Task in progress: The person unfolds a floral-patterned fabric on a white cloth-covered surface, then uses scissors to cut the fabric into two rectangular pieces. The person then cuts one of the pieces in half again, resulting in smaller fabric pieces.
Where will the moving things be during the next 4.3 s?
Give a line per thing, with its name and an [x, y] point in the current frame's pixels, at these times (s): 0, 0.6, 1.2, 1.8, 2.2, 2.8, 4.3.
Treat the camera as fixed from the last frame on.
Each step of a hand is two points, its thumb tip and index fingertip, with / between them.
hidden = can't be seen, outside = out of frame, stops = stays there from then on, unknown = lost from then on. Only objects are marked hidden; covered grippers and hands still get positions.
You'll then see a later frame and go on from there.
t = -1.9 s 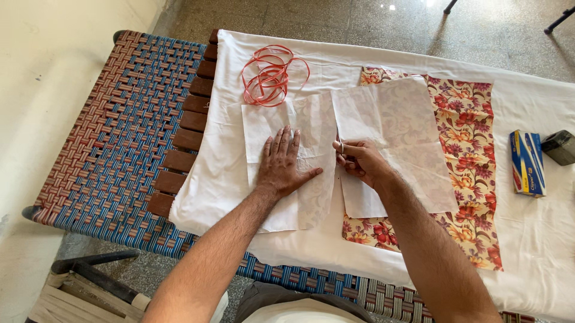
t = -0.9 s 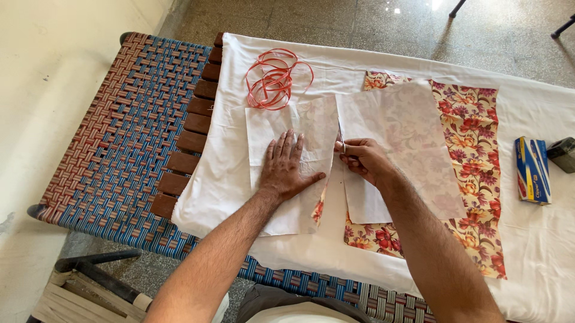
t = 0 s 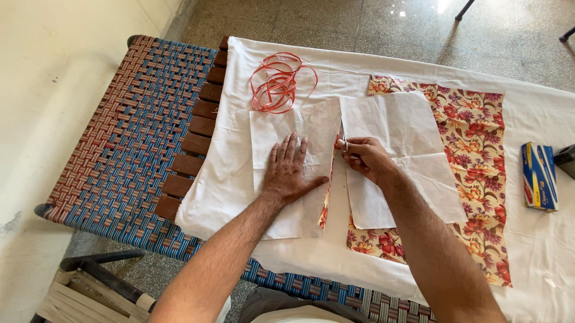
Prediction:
small metal scissors: [344, 139] [344, 133] [345, 129] [345, 130] [345, 125] [345, 122] [343, 119]
right hand: [340, 143]/[337, 148] [341, 135]/[335, 144] [341, 129]/[338, 140] [342, 131]/[338, 139] [343, 125]/[337, 134] [342, 122]/[339, 132] [340, 122]/[336, 126]

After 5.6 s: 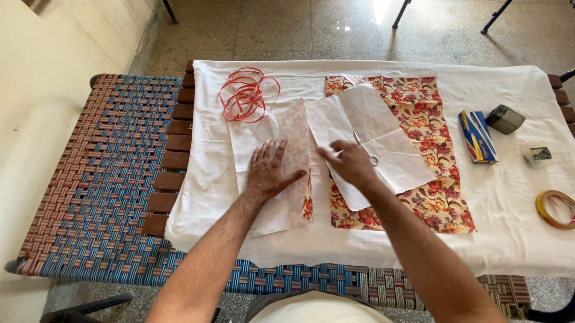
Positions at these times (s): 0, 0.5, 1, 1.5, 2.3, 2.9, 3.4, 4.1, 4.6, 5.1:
small metal scissors: [364, 150] hidden hidden hidden hidden hidden [258, 160] [266, 162] [272, 163] [272, 163]
white-backed floral piece with square corners: [272, 168] [323, 155] [358, 158] [391, 159] [351, 164] [283, 173] [341, 167] [369, 175] [385, 169] [403, 172]
white-backed floral piece with a notched corner: [367, 144] [367, 144] [367, 144] [373, 132] [346, 135] [248, 150] [251, 151] [281, 158] stops
large floral sheet: [395, 153] [395, 153] [395, 153] [397, 152] [365, 157] [274, 164] [278, 164] stops
left hand: [306, 174]/[283, 138] [280, 158]/[263, 136] [311, 154]/[309, 152] [331, 144]/[327, 135] [312, 152]/[303, 149] [227, 155]/[217, 154] [263, 157]/[250, 155] [288, 158]/[270, 141] [339, 173]/[326, 153] [348, 142]/[340, 114]
right hand: [321, 153]/[333, 148] [353, 151]/[355, 146] [395, 158]/[401, 155] [424, 153]/[429, 152] [383, 162]/[387, 158] [316, 168]/[321, 165] [371, 162]/[382, 154] [393, 171]/[418, 146] [376, 186]/[397, 166] [388, 197]/[406, 166]

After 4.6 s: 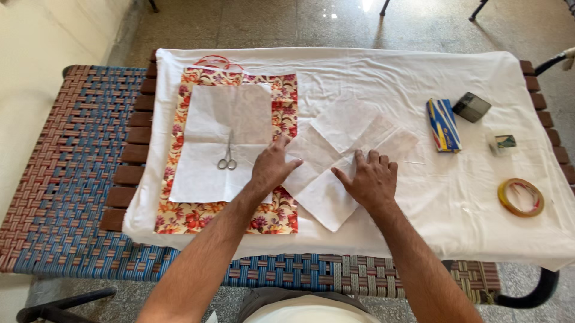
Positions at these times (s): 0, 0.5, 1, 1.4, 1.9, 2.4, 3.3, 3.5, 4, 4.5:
white-backed floral piece with square corners: [343, 159] [363, 161] [359, 163] [352, 165] [353, 163] [367, 158] [367, 163] stops
blue pen box: [443, 125] [443, 125] [443, 125] [443, 125] [443, 125] [443, 121] [356, 153] stops
left hand: [299, 164]/[287, 144] [307, 132]/[297, 104] [342, 180]/[341, 149] [343, 183]/[342, 153] [351, 186]/[346, 151] [356, 183]/[352, 148] [337, 161]/[335, 137] [338, 162]/[335, 138] [383, 143]/[378, 117] [397, 132]/[391, 107]
right hand: [336, 176]/[360, 156] [347, 187]/[366, 155] [348, 181]/[363, 154] [353, 177]/[375, 153] [399, 157]/[424, 139] [437, 141]/[449, 127] [344, 178]/[364, 161] [342, 183]/[362, 164] [441, 127]/[459, 112] [460, 111]/[473, 95]

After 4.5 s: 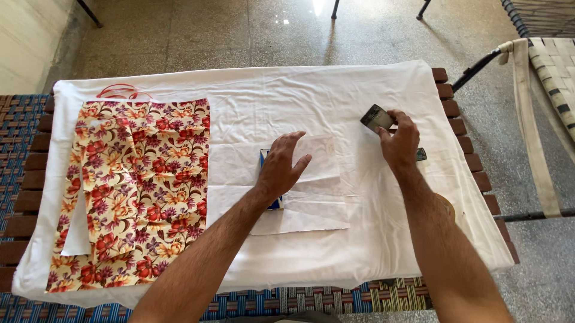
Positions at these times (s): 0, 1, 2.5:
white-backed floral piece with a notched corner: [104, 187] [119, 189] [136, 186]
dark translucent container: [377, 119] [180, 173] [153, 180]
left hand: [308, 157]/[301, 132] [125, 178]/[110, 171] [152, 193]/[133, 172]
right hand: [378, 128]/[388, 111] [196, 182]/[202, 159] [184, 189]/[184, 163]

